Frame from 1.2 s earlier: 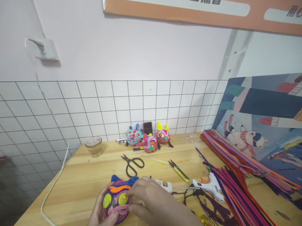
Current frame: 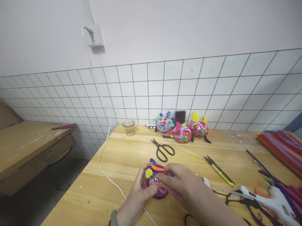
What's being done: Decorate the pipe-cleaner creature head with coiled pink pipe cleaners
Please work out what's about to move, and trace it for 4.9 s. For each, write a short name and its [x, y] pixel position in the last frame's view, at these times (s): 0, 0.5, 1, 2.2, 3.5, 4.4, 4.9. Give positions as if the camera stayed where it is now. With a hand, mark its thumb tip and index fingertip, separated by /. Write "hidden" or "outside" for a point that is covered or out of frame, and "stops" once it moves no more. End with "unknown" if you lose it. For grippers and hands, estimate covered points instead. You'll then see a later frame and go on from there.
purple pipe-cleaner creature head with yellow eyes and blue ears: [155, 180] [155, 182] [159, 187] [160, 193] [161, 190] [155, 180] [150, 175]
pink pipe cleaner with coiled end: [160, 186] [156, 185] [160, 188] [161, 197] [163, 189] [152, 176] [146, 171]
left hand: [157, 186]/[153, 163] [157, 185]/[148, 159] [158, 184]/[153, 165] [160, 185]/[158, 168] [162, 190]/[157, 167] [152, 177]/[149, 160] [146, 171]/[142, 156]
right hand: [165, 183]/[156, 182] [164, 184]/[156, 183] [162, 181]/[158, 185] [163, 185]/[160, 191] [163, 187]/[160, 178] [168, 167]/[164, 161] [166, 181]/[163, 182]

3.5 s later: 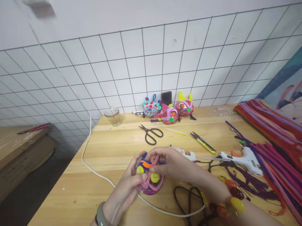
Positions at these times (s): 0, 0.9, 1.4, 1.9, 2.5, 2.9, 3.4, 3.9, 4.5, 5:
purple pipe-cleaner creature head with yellow eyes and blue ears: [149, 175] [143, 166] [137, 162] [143, 165] [145, 168] [143, 167] [142, 168] [142, 167] [141, 168] [143, 170]
pink pipe cleaner with coiled end: [150, 174] [139, 163] [132, 160] [146, 166] [149, 166] [149, 173] [147, 173] [148, 172] [145, 173] [147, 176]
left hand: [149, 175]/[145, 153] [139, 164]/[136, 147] [131, 160]/[128, 145] [143, 169]/[136, 149] [142, 167]/[139, 149] [143, 168]/[137, 149] [144, 170]/[137, 149] [143, 168]/[136, 149] [143, 169]/[136, 149] [146, 173]/[139, 151]
right hand: [150, 172]/[146, 164] [154, 152]/[151, 145] [153, 165]/[150, 167] [151, 165]/[146, 162] [151, 164]/[151, 167] [151, 172]/[149, 177] [149, 168]/[148, 175] [150, 168]/[147, 173] [149, 171]/[146, 176] [151, 168]/[148, 175]

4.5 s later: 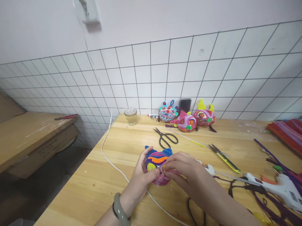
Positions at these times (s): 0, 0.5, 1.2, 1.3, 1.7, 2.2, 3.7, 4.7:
purple pipe-cleaner creature head with yellow eyes and blue ears: [159, 167] [159, 170] [162, 172] stops
left hand: [161, 169]/[153, 148] [163, 172]/[156, 151] [160, 167]/[158, 153] [163, 170]/[158, 153] [165, 173]/[159, 154] [162, 168]/[160, 153] [165, 174]/[160, 155] [163, 169]/[158, 153]
right hand: [166, 171]/[163, 175] [167, 169]/[164, 175] [168, 170]/[166, 174] [169, 169]/[166, 173] [168, 169]/[165, 173] [169, 168]/[166, 173] [168, 171]/[162, 167] [167, 171]/[167, 177]

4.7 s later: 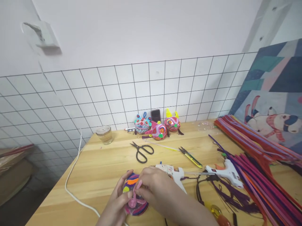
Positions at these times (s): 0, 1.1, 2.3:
pink pipe cleaner with coiled end: [134, 195] [136, 190] [135, 201]
left hand: [135, 189]/[132, 171] [136, 190]/[137, 176] [134, 194]/[131, 172]
right hand: [138, 190]/[138, 197] [140, 186]/[139, 193] [138, 197]/[133, 204]

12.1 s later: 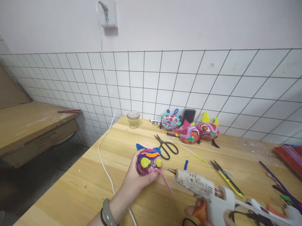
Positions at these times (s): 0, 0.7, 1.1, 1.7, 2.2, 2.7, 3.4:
purple pipe-cleaner creature head with yellow eyes and blue ears: [149, 163] [153, 167] [159, 175] [159, 174] [160, 177] stops
pink pipe cleaner with coiled end: [162, 176] [164, 184] [165, 184] [167, 185] stops
worn white hot glue gun with orange trigger: hidden [199, 185] [180, 168] stops
left hand: [157, 172]/[146, 151] [160, 176]/[148, 154] [168, 187]/[156, 160] [169, 185]/[157, 161] [170, 190]/[161, 165] [169, 191]/[162, 165] [170, 193]/[164, 166]

